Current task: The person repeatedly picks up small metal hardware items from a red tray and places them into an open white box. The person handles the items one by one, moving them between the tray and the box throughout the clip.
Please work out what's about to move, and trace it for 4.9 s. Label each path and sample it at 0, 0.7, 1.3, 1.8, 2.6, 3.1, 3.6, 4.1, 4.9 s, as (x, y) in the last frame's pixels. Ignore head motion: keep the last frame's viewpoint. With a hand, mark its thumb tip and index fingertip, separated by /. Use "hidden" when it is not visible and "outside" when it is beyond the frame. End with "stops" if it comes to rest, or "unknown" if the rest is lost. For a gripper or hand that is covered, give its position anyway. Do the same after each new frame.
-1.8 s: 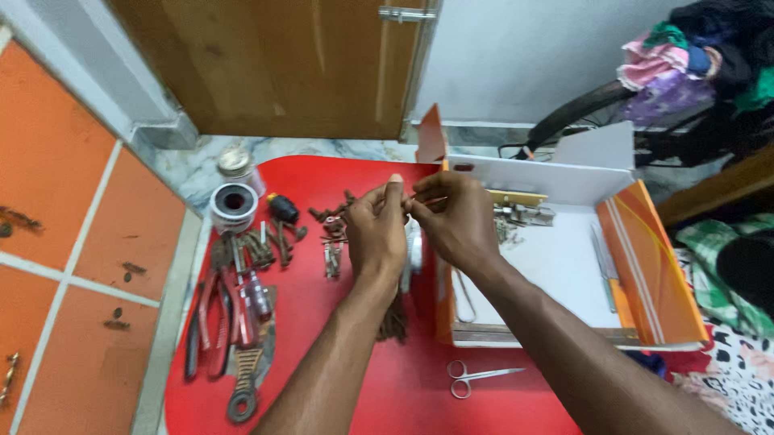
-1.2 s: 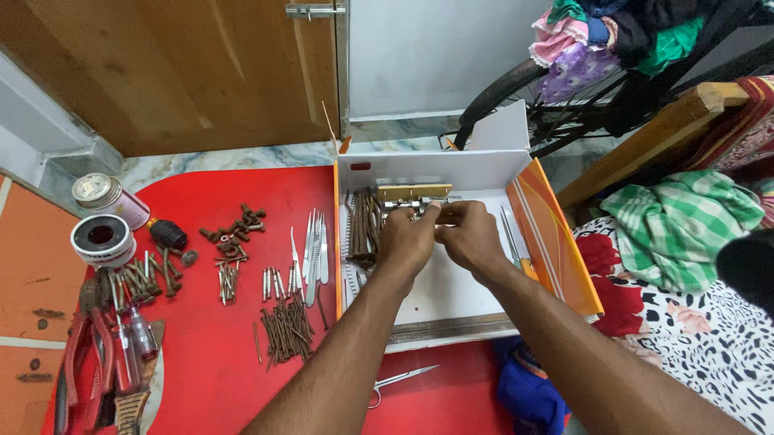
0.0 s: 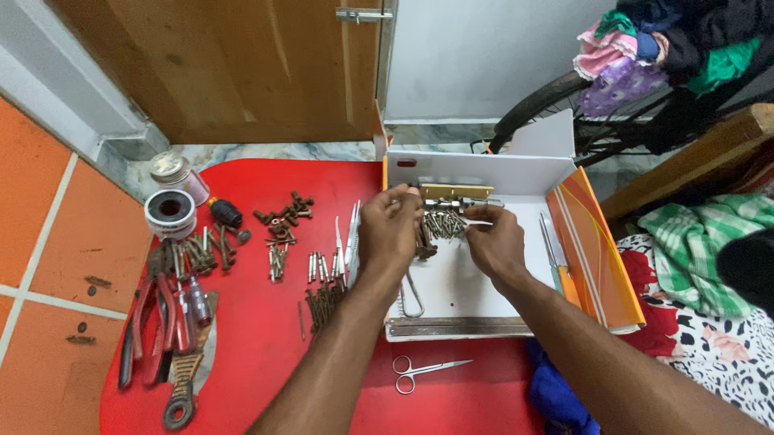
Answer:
small metal screw: hidden hidden (285, 253) (411, 247) (482, 235) hidden hidden hidden hidden
small metal screw: hidden hidden hidden hidden hidden hidden hidden (287, 262) (458, 214)
left hand: (416, 190)/(408, 186) (278, 257)/(278, 250) (279, 258)/(274, 253) (406, 244)/(406, 227) (491, 235)/(464, 228) (476, 220)/(460, 211) (281, 249)/(279, 241) (280, 265)/(278, 256) (457, 211)/(444, 199)
right hand: (471, 231)/(469, 216) (313, 263)/(317, 251) (293, 260)/(292, 251) (413, 255)/(411, 243) (481, 241)/(479, 235) (471, 225)/(473, 217) (303, 265)/(293, 253) (289, 280)/(294, 266) (458, 224)/(457, 215)

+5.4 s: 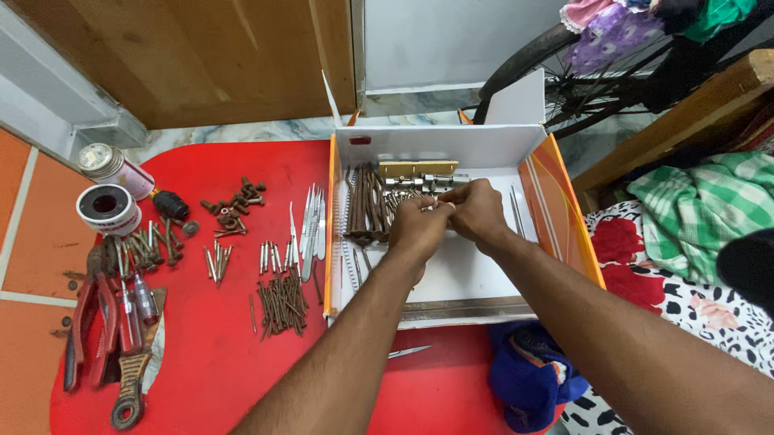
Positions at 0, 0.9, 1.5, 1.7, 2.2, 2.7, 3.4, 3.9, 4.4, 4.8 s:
small metal screw: hidden hidden (240, 235) (272, 205) (445, 202) (460, 200) hidden hidden hidden hidden
small metal screw: hidden hidden hidden hidden hidden hidden hidden (252, 225) (419, 182) (470, 202)
left hand: (449, 210)/(435, 208) (245, 228)/(241, 225) (231, 234)/(241, 232) (227, 199)/(263, 189) (441, 182)/(444, 213) (458, 182)/(462, 202) (240, 216)/(258, 243) (237, 228)/(245, 227) (415, 179)/(405, 170) (472, 200)/(446, 200)
right hand: (439, 211)/(446, 202) (262, 242)/(267, 226) (239, 250)/(242, 234) (271, 214)/(279, 194) (443, 207)/(445, 202) (456, 211)/(454, 198) (266, 226)/(257, 215) (261, 231)/(260, 220) (416, 186)/(421, 184) (461, 202)/(460, 201)

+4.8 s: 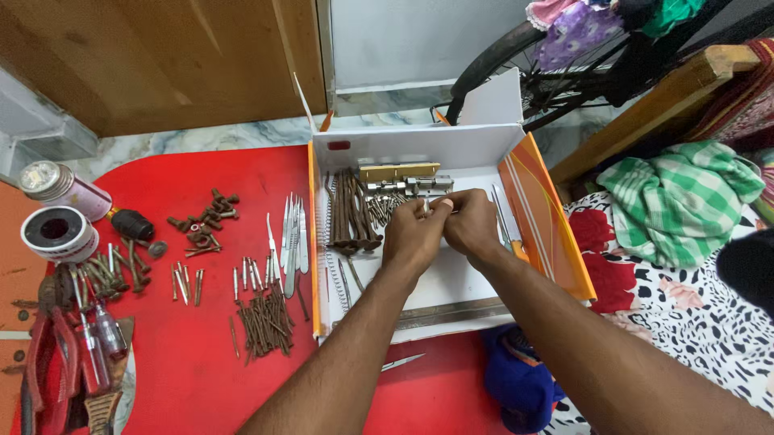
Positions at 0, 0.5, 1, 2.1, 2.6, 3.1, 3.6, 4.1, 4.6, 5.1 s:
small metal screw: hidden hidden hidden (272, 205) (436, 200) (441, 202) hidden hidden hidden hidden
small metal screw: hidden hidden hidden hidden hidden hidden hidden (216, 246) (220, 229) (366, 164)
left hand: (446, 205)/(421, 205) (433, 191)/(408, 186) (217, 222)/(214, 214) (251, 206)/(247, 185) (436, 201)/(414, 188) (443, 204)/(427, 202) (327, 167)/(325, 161) (213, 250)/(210, 247) (210, 232)/(222, 215) (360, 155)/(370, 168)
right hand: (435, 206)/(435, 205) (428, 200)/(428, 191) (221, 225)/(221, 210) (278, 217)/(276, 202) (431, 204)/(430, 194) (433, 212)/(432, 197) (334, 182)/(330, 170) (217, 264)/(219, 256) (216, 236)/(219, 222) (368, 166)/(380, 172)

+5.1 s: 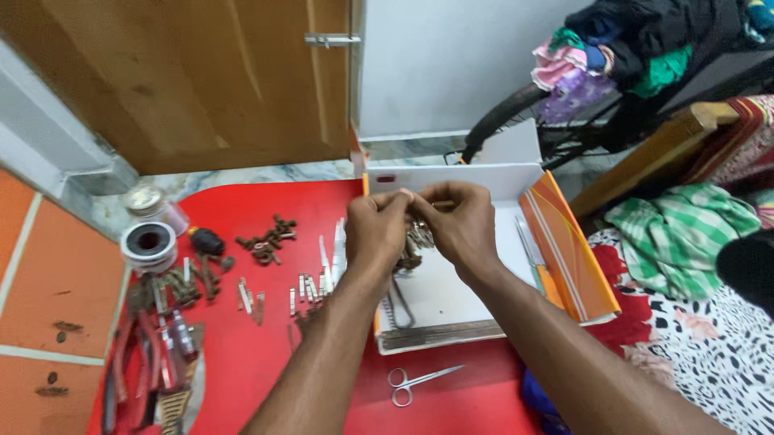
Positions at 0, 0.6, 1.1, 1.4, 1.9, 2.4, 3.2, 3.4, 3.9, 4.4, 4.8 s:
small metal screw: (410, 198) (471, 235) hidden hidden hidden hidden hidden hidden hidden hidden hidden
small metal screw: hidden hidden hidden hidden (269, 286) (265, 261) (473, 234) (474, 232) hidden hidden hidden
left hand: (407, 190)/(412, 202) (472, 229)/(451, 225) (454, 222)/(442, 217) (351, 213)/(351, 207) (254, 294)/(262, 299) (245, 256)/(261, 257) (477, 227)/(448, 230) (479, 227)/(448, 228) (471, 221)/(445, 223) (346, 198)/(343, 193) (253, 263)/(264, 262)
right hand: (412, 200)/(420, 205) (462, 241)/(464, 232) (459, 234)/(465, 222) (367, 220)/(359, 210) (279, 295)/(285, 286) (270, 269)/(278, 251) (463, 236)/(461, 239) (462, 234)/(465, 238) (466, 240)/(463, 234) (355, 214)/(354, 206) (281, 283)/(274, 266)

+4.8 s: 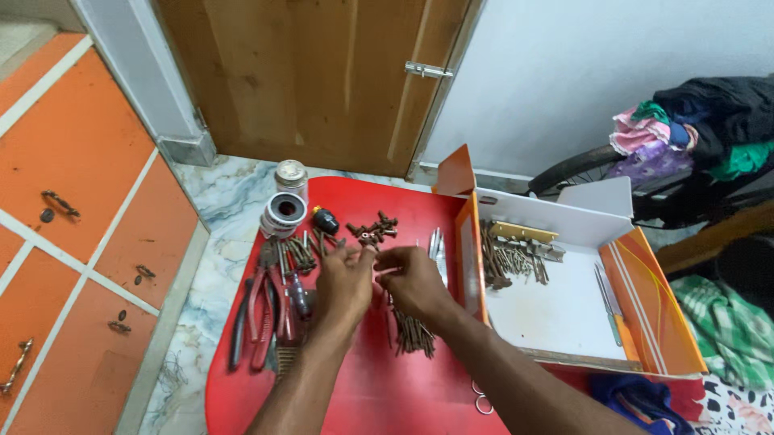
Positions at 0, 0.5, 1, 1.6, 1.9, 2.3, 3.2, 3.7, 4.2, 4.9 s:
small metal screw: (364, 284) (362, 278) (372, 261) (561, 267) (572, 292) (561, 285) hidden hidden hidden hidden
small metal screw: hidden hidden hidden (348, 282) (348, 282) (348, 282) (348, 282) (348, 282) (347, 276) (472, 231)
left hand: (371, 251)/(371, 253) (360, 276)/(353, 283) (371, 276)/(372, 262) (539, 271)/(529, 260) (561, 297)/(541, 286) (553, 290)/(542, 292) (415, 259)/(419, 248) (329, 274)/(327, 266) (344, 277)/(329, 265) (468, 233)/(466, 226)
right hand: (384, 275)/(377, 259) (361, 287)/(366, 280) (373, 266)/(376, 247) (549, 278)/(541, 266) (561, 301)/(555, 292) (548, 289)/(548, 280) (424, 263)/(417, 253) (353, 280)/(354, 254) (359, 291)/(356, 270) (458, 240)/(469, 226)

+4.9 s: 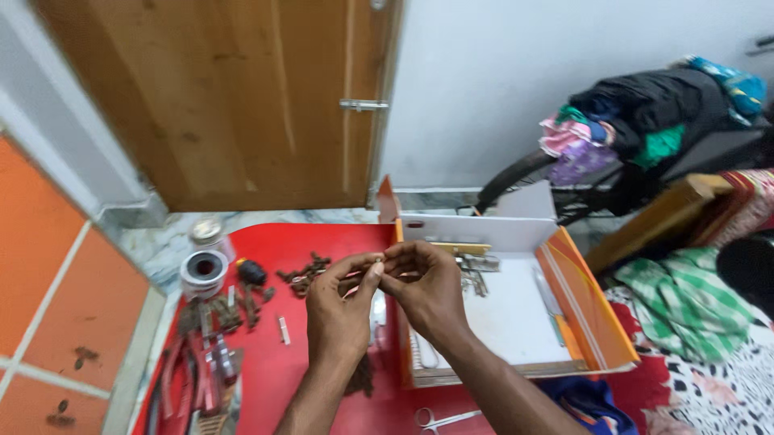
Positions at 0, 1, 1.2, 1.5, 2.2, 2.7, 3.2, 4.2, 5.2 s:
small metal screw: (380, 263) (500, 287) (492, 286) (493, 290) hidden hidden hidden hidden hidden
small metal screw: (283, 330) (283, 330) (283, 330) (283, 330) (283, 330) (284, 329) (285, 329) (374, 267) (502, 284)
left hand: (378, 266)/(380, 258) (497, 290)/(494, 293) (490, 290)/(481, 290) (493, 293)/(478, 290) (391, 269)/(386, 260) (292, 315)/(289, 307) (293, 329)/(286, 328) (371, 272)/(357, 254) (508, 278)/(473, 271)
right hand: (375, 273)/(385, 257) (493, 289)/(489, 289) (489, 288)/(486, 285) (487, 295)/(488, 291) (402, 274)/(394, 269) (302, 319)/(300, 309) (302, 329)/(299, 313) (375, 275)/(378, 272) (492, 289)/(492, 289)

